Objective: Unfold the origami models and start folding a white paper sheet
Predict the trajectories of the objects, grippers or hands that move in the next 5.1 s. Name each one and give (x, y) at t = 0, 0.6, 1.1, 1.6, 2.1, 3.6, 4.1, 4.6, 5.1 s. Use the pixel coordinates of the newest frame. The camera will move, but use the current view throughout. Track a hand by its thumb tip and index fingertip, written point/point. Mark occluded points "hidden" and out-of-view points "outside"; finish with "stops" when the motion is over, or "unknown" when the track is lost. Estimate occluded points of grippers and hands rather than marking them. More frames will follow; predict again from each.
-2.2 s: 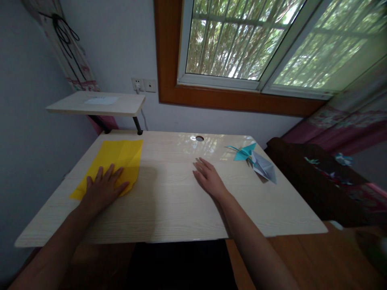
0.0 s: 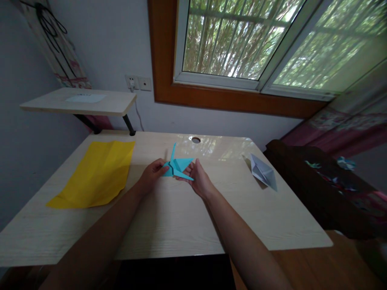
turquoise origami crane: (177, 167) (177, 165) (173, 164) (174, 163) (175, 161) (179, 167) (177, 175) (178, 176) (174, 180)
left hand: (169, 167)/(167, 171) (168, 165)/(164, 169) (169, 165)/(166, 169) (168, 164)/(166, 165) (172, 167)/(167, 156) (176, 173)/(176, 171) (175, 171)/(172, 172) (175, 172)/(173, 172) (173, 169)/(171, 171)
right hand: (195, 159)/(181, 166) (183, 167)/(187, 169) (185, 167)/(191, 158) (177, 173)/(179, 164) (185, 168)/(183, 163) (184, 166)/(179, 171) (179, 170)/(178, 168) (179, 171)/(178, 173) (177, 172)/(175, 178)

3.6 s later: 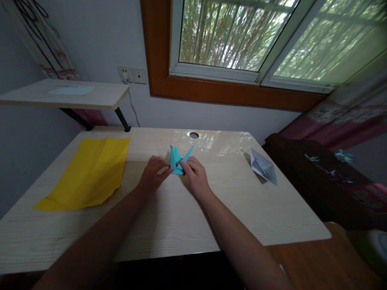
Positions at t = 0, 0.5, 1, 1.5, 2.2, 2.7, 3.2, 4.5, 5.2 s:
turquoise origami crane: (177, 164) (175, 172) (176, 173) (171, 178) (172, 174) (176, 168) (174, 168) (171, 172) (170, 181)
left hand: (174, 170)/(173, 168) (173, 168)/(170, 169) (173, 169)/(171, 169) (171, 166)/(169, 168) (166, 161)/(161, 154) (171, 164)/(168, 151) (176, 171)/(176, 160) (172, 165)/(172, 165) (165, 158)/(166, 162)
right hand: (182, 163)/(177, 168) (177, 167)/(175, 165) (177, 168)/(176, 169) (175, 169)/(173, 175) (175, 171)/(174, 167) (180, 167)/(180, 161) (182, 168)/(180, 168) (175, 171)/(176, 170) (171, 176)/(172, 179)

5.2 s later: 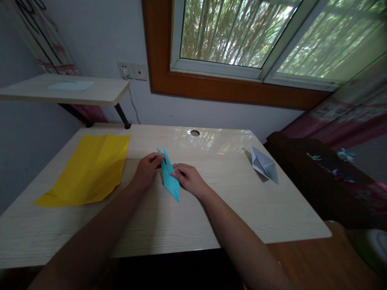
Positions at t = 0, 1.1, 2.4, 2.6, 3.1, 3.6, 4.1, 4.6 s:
turquoise origami crane: (170, 178) (173, 175) (175, 168) (175, 168) (177, 164) (175, 167) (176, 167) (181, 167)
left hand: (166, 155)/(166, 159) (165, 155)/(167, 158) (174, 166)/(174, 168) (174, 166)/(173, 167) (175, 167)/(173, 166) (173, 163)/(170, 161) (174, 165)/(171, 160) (173, 164)/(174, 159)
right hand: (171, 173)/(172, 177) (175, 168)/(175, 174) (178, 166)/(175, 158) (179, 165)/(176, 159) (183, 161)/(182, 158) (180, 163)/(184, 161) (178, 165)/(177, 163) (177, 165)/(177, 163)

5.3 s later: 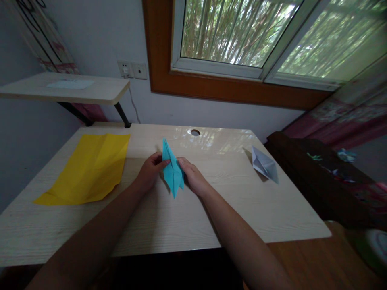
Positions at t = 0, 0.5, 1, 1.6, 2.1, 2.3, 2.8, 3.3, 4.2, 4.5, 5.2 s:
turquoise origami crane: (172, 170) (172, 165) (172, 166) (172, 164) (172, 165) (172, 165) (172, 165) (172, 165) (171, 164) (172, 165) (176, 163)
left hand: (171, 162)/(169, 158) (168, 159)/(166, 155) (169, 162)/(168, 159) (168, 160)/(168, 157) (173, 165)/(173, 161) (172, 164)/(172, 161) (172, 165)/(173, 161) (172, 164)/(172, 161) (172, 164)/(172, 160) (172, 164)/(172, 160) (176, 173)/(176, 158)
right hand: (179, 162)/(171, 163) (174, 168)/(175, 161) (174, 171)/(176, 155) (176, 167)/(176, 159) (175, 167)/(177, 160) (178, 165)/(178, 160) (178, 165)/(178, 160) (178, 164)/(177, 160) (175, 168)/(176, 158) (179, 164)/(177, 160) (183, 159)/(182, 160)

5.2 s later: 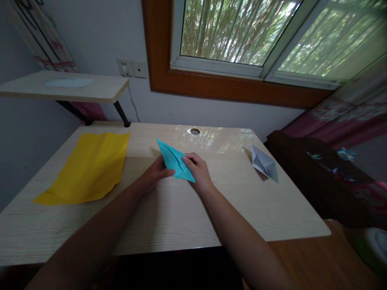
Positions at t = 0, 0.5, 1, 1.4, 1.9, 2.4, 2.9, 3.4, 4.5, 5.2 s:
turquoise origami crane: (175, 162) (179, 159) (183, 158) (175, 160) (172, 158) (175, 161) (175, 160) (174, 159) (180, 165) (180, 165)
left hand: (175, 172)/(176, 157) (177, 172)/(176, 157) (177, 171)/(175, 161) (175, 166)/(174, 162) (172, 165)/(166, 159) (174, 167)/(169, 153) (169, 163)/(172, 155) (167, 158)/(167, 151) (170, 166)/(171, 163) (172, 169)/(175, 165)
right hand: (183, 158)/(182, 159) (183, 159)/(181, 158) (186, 160)/(182, 161) (183, 158)/(179, 156) (173, 168)/(176, 154) (180, 160)/(178, 159) (180, 160)/(180, 164) (179, 160)/(179, 164) (186, 159)/(183, 159) (185, 159)/(185, 159)

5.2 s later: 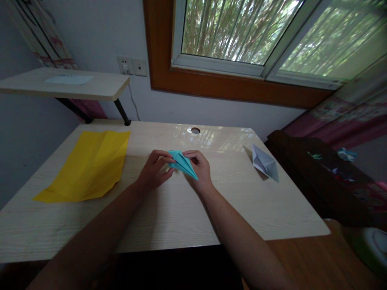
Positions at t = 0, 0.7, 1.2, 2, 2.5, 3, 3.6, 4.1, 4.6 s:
turquoise origami crane: (181, 164) (180, 166) (177, 167) (174, 171) (171, 167) (174, 164) (172, 170) (171, 175) (172, 177)
left hand: (172, 168)/(175, 163) (170, 169)/(172, 166) (170, 165)/(173, 165) (169, 163)/(171, 161) (167, 159)/(168, 159) (168, 158)/(166, 160) (170, 156)/(167, 161) (168, 155)/(167, 159) (165, 154)/(165, 157)
right hand: (186, 158)/(185, 158) (187, 159)/(185, 159) (181, 164)/(183, 160) (179, 174)/(177, 164) (182, 165)/(182, 164) (181, 161)/(184, 160) (177, 163)/(179, 166) (176, 165)/(178, 172) (175, 168)/(179, 174)

